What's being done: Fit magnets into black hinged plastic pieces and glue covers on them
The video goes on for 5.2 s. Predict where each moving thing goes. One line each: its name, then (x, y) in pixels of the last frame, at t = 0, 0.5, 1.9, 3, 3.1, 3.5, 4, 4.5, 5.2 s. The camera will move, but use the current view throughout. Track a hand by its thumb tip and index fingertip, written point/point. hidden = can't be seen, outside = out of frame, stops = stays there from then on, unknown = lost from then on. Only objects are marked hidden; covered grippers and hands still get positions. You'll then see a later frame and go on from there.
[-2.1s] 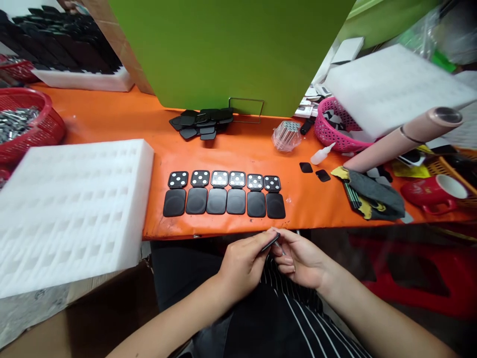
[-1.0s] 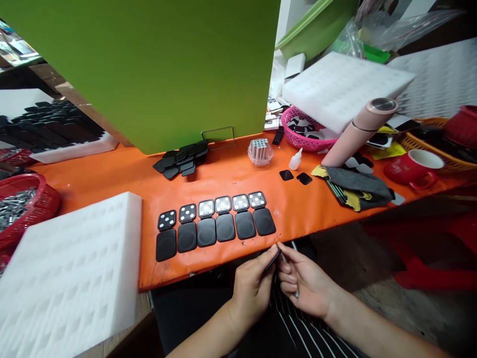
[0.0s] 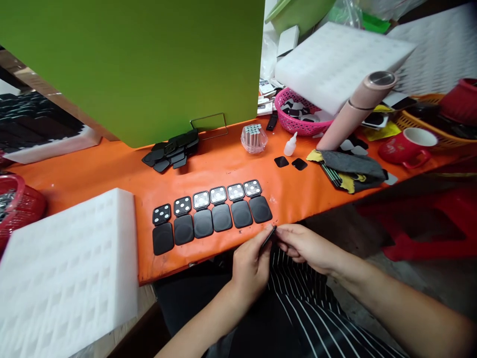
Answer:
black hinged plastic piece: (268, 239) (276, 249) (270, 249) (258, 234) (260, 231) (282, 200) (274, 199) stops
stack of silver magnets: (283, 238) (293, 253) (292, 250) (291, 239) (293, 231) (292, 190) (286, 186) (304, 184) (301, 187)
left hand: (269, 247)/(274, 228) (276, 258)/(284, 240) (273, 255)/(275, 240) (257, 232)/(254, 224) (258, 227)/(256, 218) (284, 223)/(280, 198) (290, 228)/(278, 200) (184, 169)/(179, 152) (192, 150)/(180, 134)
right hand: (275, 230)/(281, 244) (282, 231)/(285, 242) (283, 234)/(285, 246) (283, 229)/(279, 236) (281, 237)/(283, 237) (283, 191)/(292, 198) (282, 186)/(286, 193) (295, 182)/(298, 189) (292, 184)/(293, 188)

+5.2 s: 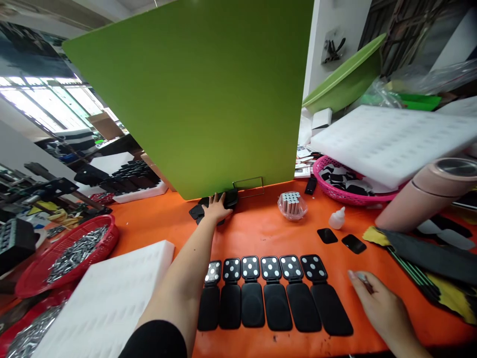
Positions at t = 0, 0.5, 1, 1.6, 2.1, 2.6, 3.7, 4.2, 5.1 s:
black hinged plastic piece: hidden hidden (200, 214) (201, 213) (180, 236) (245, 341) (258, 345) (265, 346) outside
stack of silver magnets: (366, 283) (363, 281) (366, 283) (365, 282) (378, 274) (291, 314) (267, 348) outside (302, 354)
black three-panel hinged piece: hidden hidden (274, 229) (249, 235) stops
left hand: (232, 209)/(224, 193) (224, 213)/(225, 193) (256, 229)/(266, 212) (211, 220)/(203, 211) (168, 227)/(172, 225) (255, 331)/(253, 302) outside/(262, 306) outside/(276, 321) outside/(288, 342)
right hand: (349, 275)/(353, 280) (348, 276)/(353, 281) (349, 278)/(355, 281) (349, 277)/(355, 282) (367, 274)/(365, 267) (296, 319)/(289, 308) outside outside (289, 327)/(296, 352)

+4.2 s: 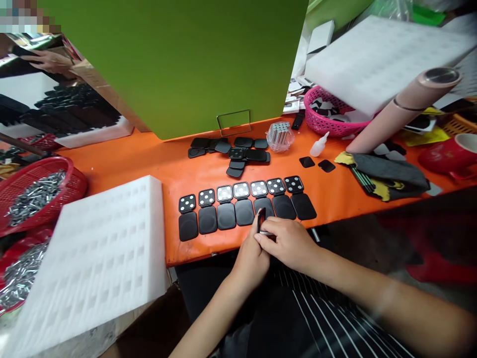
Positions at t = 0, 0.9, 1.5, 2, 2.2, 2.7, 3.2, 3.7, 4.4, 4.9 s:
black hinged plastic piece: (261, 221) (274, 234) (269, 234) (264, 230) (261, 222) (271, 225) (262, 229) (292, 240) (325, 195) (318, 193)
stack of silver magnets: (265, 234) (285, 224) (272, 224) (286, 226) (279, 229) (277, 229) (277, 232) hidden hidden (337, 200)
left hand: (272, 237)/(265, 213) (276, 248)/(274, 223) (275, 246)/(268, 218) (275, 240)/(270, 223) (259, 226)/(267, 226) (268, 231)/(269, 224) (266, 230)/(265, 228) (293, 254)/(303, 240) (323, 230)/(322, 203) (309, 210)/(310, 198)
right hand: (258, 235)/(267, 241) (277, 212)/(281, 225) (274, 226)/(276, 234) (279, 216)/(274, 228) (279, 224)/(274, 236) (279, 227)/(277, 241) (277, 229)/(276, 242) (297, 224)/(301, 238) (329, 191)/(337, 200) (320, 201)/(313, 202)

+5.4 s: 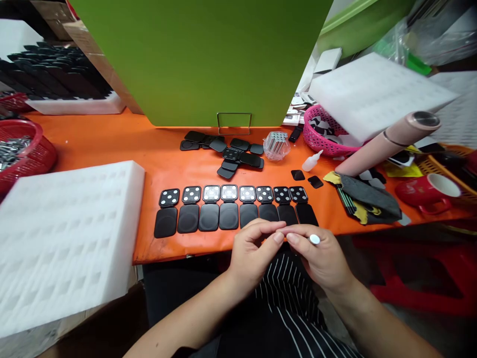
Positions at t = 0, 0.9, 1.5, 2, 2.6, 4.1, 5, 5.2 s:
black hinged plastic piece: (244, 157) (244, 157) (241, 155) (230, 225) (216, 232) (240, 236) stops
stack of silver magnets: (314, 240) (294, 235) (300, 235) (271, 237) (249, 235) (245, 242) (244, 249) (243, 252)
left hand: (282, 236)/(286, 227) (252, 193)/(252, 203) (222, 150)/(227, 147) (210, 223)/(210, 220) (229, 239)/(231, 227) (245, 266)/(254, 246) (247, 257)/(245, 228) (247, 259)/(242, 228)
right hand: (286, 236)/(279, 228) (274, 235)/(268, 237) (287, 229)/(289, 244) (259, 232)/(265, 248) (250, 239)/(245, 239) (243, 246)/(243, 246) (242, 251)/(246, 253) (240, 254)/(245, 261)

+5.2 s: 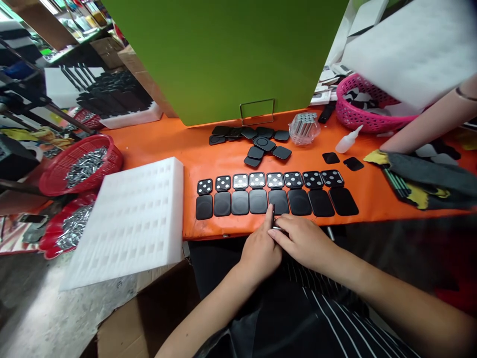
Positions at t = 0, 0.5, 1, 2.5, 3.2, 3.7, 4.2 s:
black hinged plastic piece: (271, 219) (271, 221) (278, 232) (275, 226) (268, 228) (284, 242) (271, 228)
stack of silver magnets: (276, 230) (282, 218) (292, 225) (273, 219) (272, 229) (293, 240) (324, 259)
left hand: (279, 238)/(272, 210) (276, 228)/(279, 220) (271, 245)/(282, 222) (277, 243)/(277, 222) (270, 228)/(272, 229) (284, 250)/(290, 234) (273, 228)/(274, 223)
right hand: (273, 231)/(278, 238) (283, 215)/(283, 227) (285, 220)/(287, 231) (276, 226)/(279, 235) (280, 230)/(277, 244) (287, 233)/(291, 240) (320, 251)/(313, 256)

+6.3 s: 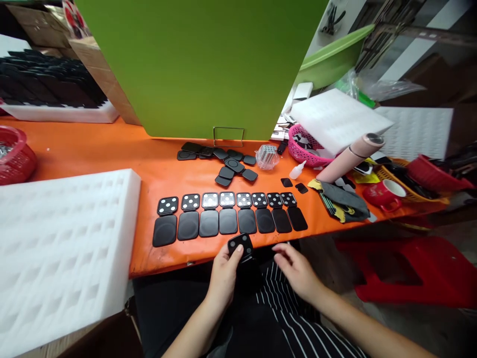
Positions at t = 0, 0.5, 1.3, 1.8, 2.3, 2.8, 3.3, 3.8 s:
black hinged plastic piece: (241, 249) (241, 255) (206, 240) (144, 239) (150, 223) (157, 211) (157, 212) (147, 215)
left hand: (244, 248)/(246, 244) (238, 247)/(244, 249) (207, 251)/(205, 239) (144, 235)/(125, 221) (147, 226)/(138, 208) (158, 223)/(156, 209) (160, 224)/(156, 213) (166, 224)/(162, 214)
right hand: (278, 257)/(274, 251) (247, 240)/(248, 252) (249, 234)/(246, 240) (159, 250)/(151, 237) (172, 251)/(162, 236) (283, 197)/(281, 191) unknown

